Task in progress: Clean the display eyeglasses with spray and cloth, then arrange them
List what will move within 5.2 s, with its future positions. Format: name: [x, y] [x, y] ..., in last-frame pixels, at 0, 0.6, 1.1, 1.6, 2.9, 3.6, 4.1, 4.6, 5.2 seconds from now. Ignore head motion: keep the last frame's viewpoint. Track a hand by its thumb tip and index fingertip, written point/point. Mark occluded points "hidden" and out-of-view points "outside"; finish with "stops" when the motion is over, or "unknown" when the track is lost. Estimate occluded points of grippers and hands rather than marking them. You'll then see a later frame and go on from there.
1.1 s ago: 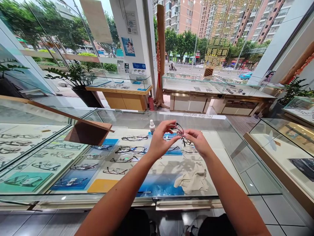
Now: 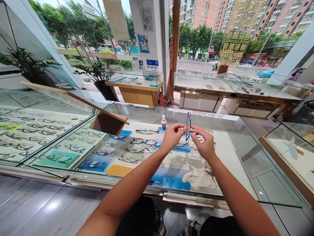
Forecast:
dark thin-framed eyeglasses: [188, 128] [147, 137] stops
thin metal-framed eyeglasses: [147, 132] hidden hidden hidden [191, 122] [188, 124] [187, 124] [177, 119] [187, 123]
left hand: [189, 127]/[187, 130] [146, 136]/[146, 136] [145, 137]/[145, 137] [147, 132]/[148, 130] [191, 124]/[188, 125] [188, 125]/[186, 128] [188, 125]/[186, 127] [179, 117]/[178, 118] [188, 126]/[187, 128]
right hand: [193, 133]/[190, 133] [203, 128]/[212, 138] [202, 129]/[211, 138] [200, 129]/[211, 138] [191, 127]/[191, 129] [207, 120]/[207, 114] [192, 129]/[187, 124] [192, 129]/[194, 131] [186, 130]/[184, 127]

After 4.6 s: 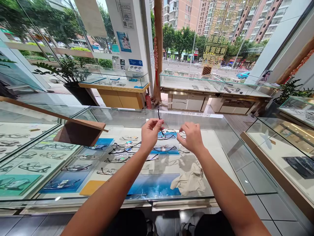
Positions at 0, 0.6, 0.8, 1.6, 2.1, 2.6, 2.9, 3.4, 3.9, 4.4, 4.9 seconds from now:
thin metal-framed eyeglasses: [160, 123] [172, 127] [174, 128] [181, 127] [185, 125] [180, 128] [177, 130] [173, 133] [174, 133] [180, 129] [183, 127]
small white spray bottle: [149, 127] [149, 127] [149, 127] [148, 126] [149, 118] [153, 126] [160, 129] [165, 131] [165, 131] [164, 130] [162, 126]
left hand: [163, 121]/[163, 122] [173, 130]/[173, 131] [174, 131]/[174, 132] [152, 128]/[146, 118] [154, 121]/[152, 115] [147, 114]/[157, 130] [161, 122]/[165, 131] [166, 125]/[167, 133] [165, 124]/[166, 132] [168, 125]/[167, 133] [166, 125]/[165, 130]
right hand: [178, 133]/[181, 134] [171, 135]/[170, 131] [172, 134]/[172, 133] [179, 128]/[178, 127] [181, 126]/[180, 129] [178, 129]/[176, 133] [175, 131]/[172, 137] [173, 134]/[170, 141] [174, 134]/[171, 140] [178, 128]/[175, 135] [183, 125]/[179, 130]

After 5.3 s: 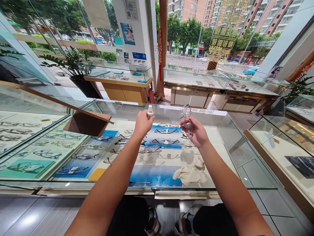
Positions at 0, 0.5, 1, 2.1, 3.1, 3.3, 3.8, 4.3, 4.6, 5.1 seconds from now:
thin metal-framed eyeglasses: [186, 119] [188, 120] [195, 117] [197, 116] [189, 118] [190, 118] [191, 119] [186, 120] [184, 120] [183, 119]
small white spray bottle: [150, 113] [148, 118] stops
beige cleaning cloth: [191, 172] [191, 172] [191, 172] [179, 136] [178, 140] [177, 132] [181, 128] [181, 132] [178, 138] [176, 134]
left hand: [154, 117]/[152, 116] [150, 123]/[147, 118] [195, 173]/[197, 163] [177, 135]/[179, 138] [182, 128]/[183, 127] [179, 124]/[179, 123] [177, 124]/[174, 123] [182, 128]/[175, 126] [184, 130]/[182, 125] [183, 128]/[183, 120]
right hand: [190, 116]/[187, 123] [190, 117]/[190, 121] [197, 112]/[197, 117] [200, 111]/[200, 115] [192, 115]/[191, 120] [192, 115]/[191, 120] [191, 116]/[188, 119] [185, 120]/[181, 123] [183, 121]/[179, 126] [180, 125]/[178, 122]

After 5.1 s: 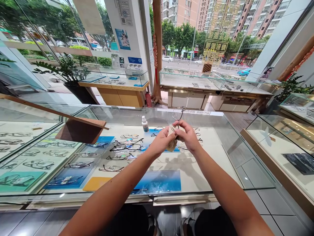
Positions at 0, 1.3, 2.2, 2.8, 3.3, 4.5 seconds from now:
thin metal-framed eyeglasses: [179, 122] [180, 124] [179, 124] [182, 123] [181, 125] [169, 130]
beige cleaning cloth: [172, 138] [173, 136] [172, 136] [169, 136] [165, 127] [168, 130]
left hand: [179, 132]/[179, 123] [176, 127]/[178, 129] [178, 131]/[180, 128] [172, 126]/[175, 130] [161, 114]/[164, 118] [167, 121]/[168, 128]
right hand: [175, 128]/[174, 126] [177, 126]/[175, 128] [178, 125]/[177, 127] [183, 121]/[181, 125] [181, 124]/[179, 128] [167, 135]/[165, 133]

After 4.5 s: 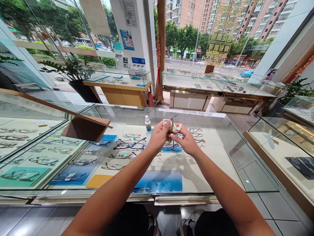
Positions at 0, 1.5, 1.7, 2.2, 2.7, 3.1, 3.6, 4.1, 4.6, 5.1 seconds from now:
thin metal-framed eyeglasses: [173, 130] [174, 132] [173, 130] [171, 133] [172, 131] [170, 132] [191, 119] [193, 118] [175, 123] [174, 128]
beige cleaning cloth: [172, 130] [169, 132] [169, 129] [169, 131] [169, 131] [169, 131] [174, 137] [193, 173] [187, 173] [187, 173]
left hand: [171, 121]/[172, 127] [171, 123]/[173, 126] [172, 123]/[172, 125] [169, 119]/[170, 126] [169, 119]/[172, 125] [168, 119]/[171, 126] [177, 124]/[178, 130] [198, 164]/[201, 165] [177, 131]/[170, 114] [178, 133]/[173, 118]
right hand: [170, 135]/[168, 132] [173, 133]/[171, 136] [171, 134]/[169, 134] [170, 135]/[169, 137] [172, 134]/[169, 135] [170, 136]/[166, 134] [193, 119]/[192, 123] [196, 119]/[195, 124] [186, 125]/[186, 130] [186, 127]/[186, 132]

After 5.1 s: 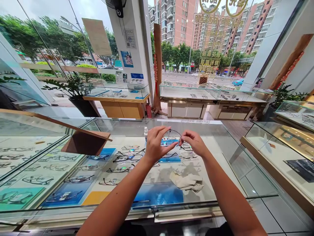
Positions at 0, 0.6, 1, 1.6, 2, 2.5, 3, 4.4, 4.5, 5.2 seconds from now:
thin metal-framed eyeglasses: [172, 137] [175, 99] [173, 98] [173, 98] [176, 99] [175, 99] [172, 101] [178, 100] [178, 100] [172, 107]
left hand: [176, 141]/[170, 128] [170, 103]/[153, 89] [169, 103]/[151, 89] [170, 105]/[152, 92] [170, 106]/[156, 95] [170, 106]/[157, 95] [170, 107]/[155, 95] [174, 105]/[159, 90] [174, 106]/[159, 90] [178, 117]/[169, 98]
right hand: [182, 135]/[182, 140] [183, 106]/[197, 93] [182, 104]/[194, 91] [181, 105]/[194, 92] [182, 104]/[196, 92] [182, 105]/[195, 92] [181, 106]/[193, 95] [201, 96]/[193, 94] [200, 97]/[193, 94] [182, 110]/[182, 112]

